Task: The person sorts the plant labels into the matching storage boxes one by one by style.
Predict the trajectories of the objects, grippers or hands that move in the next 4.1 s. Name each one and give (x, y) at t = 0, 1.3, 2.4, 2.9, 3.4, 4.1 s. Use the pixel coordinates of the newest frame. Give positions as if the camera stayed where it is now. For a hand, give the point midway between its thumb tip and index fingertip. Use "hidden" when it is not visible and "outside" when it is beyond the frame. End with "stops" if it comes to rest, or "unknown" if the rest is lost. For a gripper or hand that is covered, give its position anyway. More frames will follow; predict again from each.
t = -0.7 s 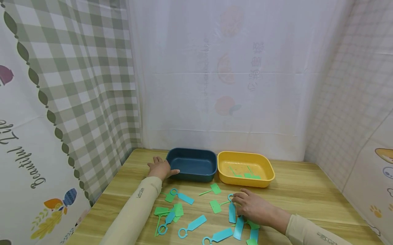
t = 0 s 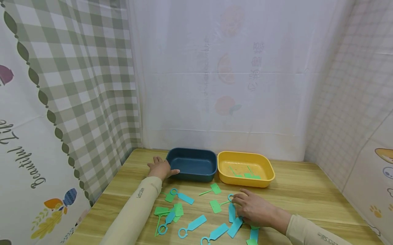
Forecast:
blue ring plant label: (236, 227) (225, 199) (211, 164) (204, 161) (202, 171) (199, 171)
right hand: (245, 220) (237, 201) (222, 170) (214, 166) (210, 165) (218, 167)

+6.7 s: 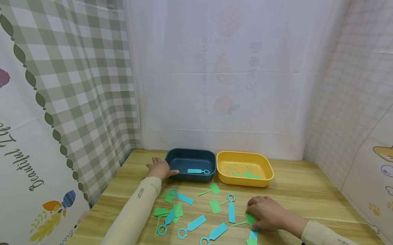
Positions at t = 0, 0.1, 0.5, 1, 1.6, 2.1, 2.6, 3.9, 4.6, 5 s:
green T-shaped plant label: (250, 220) (250, 220) (249, 219) (249, 218) (248, 216) (248, 216) (247, 215) (247, 198) (249, 171) (256, 166)
right hand: (253, 225) (253, 225) (253, 225) (254, 224) (254, 222) (254, 221) (254, 220) (254, 197) (256, 170) (262, 164)

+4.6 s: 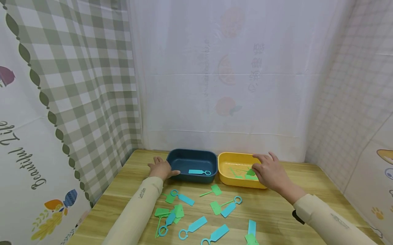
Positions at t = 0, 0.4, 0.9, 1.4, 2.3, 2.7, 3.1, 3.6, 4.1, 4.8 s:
green T-shaped plant label: (251, 173) (258, 168) (256, 176) (256, 178) hidden hidden hidden hidden hidden hidden
right hand: (258, 171) (264, 166) (262, 172) (263, 172) (255, 176) (248, 184) (244, 200) (243, 204) stops

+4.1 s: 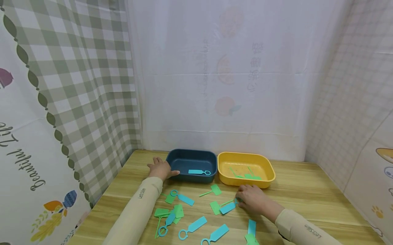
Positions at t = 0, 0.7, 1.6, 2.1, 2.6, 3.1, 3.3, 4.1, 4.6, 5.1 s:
blue ring plant label: (230, 207) (230, 206) (230, 209) (222, 201) (216, 183) (212, 169) (210, 167) (202, 168) stops
right hand: (242, 206) (242, 207) (245, 208) (238, 202) (232, 189) (226, 176) (224, 174) (217, 170) (219, 175) (218, 187)

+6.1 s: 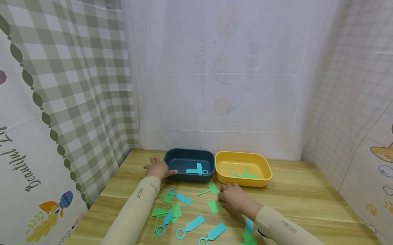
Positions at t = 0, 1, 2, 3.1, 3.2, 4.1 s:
green T-shaped plant label: (214, 206) (214, 206) (214, 202) (213, 190) (214, 189) (219, 179)
right hand: (224, 207) (225, 204) (225, 201) (226, 192) (226, 191) (231, 182)

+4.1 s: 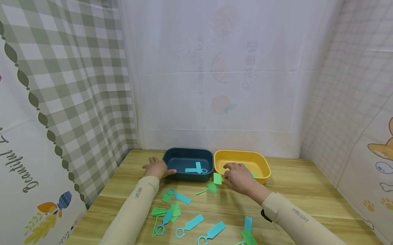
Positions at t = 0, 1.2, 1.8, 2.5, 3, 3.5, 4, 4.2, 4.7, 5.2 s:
green T-shaped plant label: (218, 178) (241, 166) (241, 173) stops
green T-shaped plant label: (248, 238) (248, 238) (248, 238) (248, 238) (248, 238) (245, 235) (243, 232) (241, 229) (240, 219) (240, 210)
right hand: (230, 181) (253, 170) (255, 170) (248, 182) (249, 232) (249, 240) (249, 235) (249, 232) (247, 222) (247, 213)

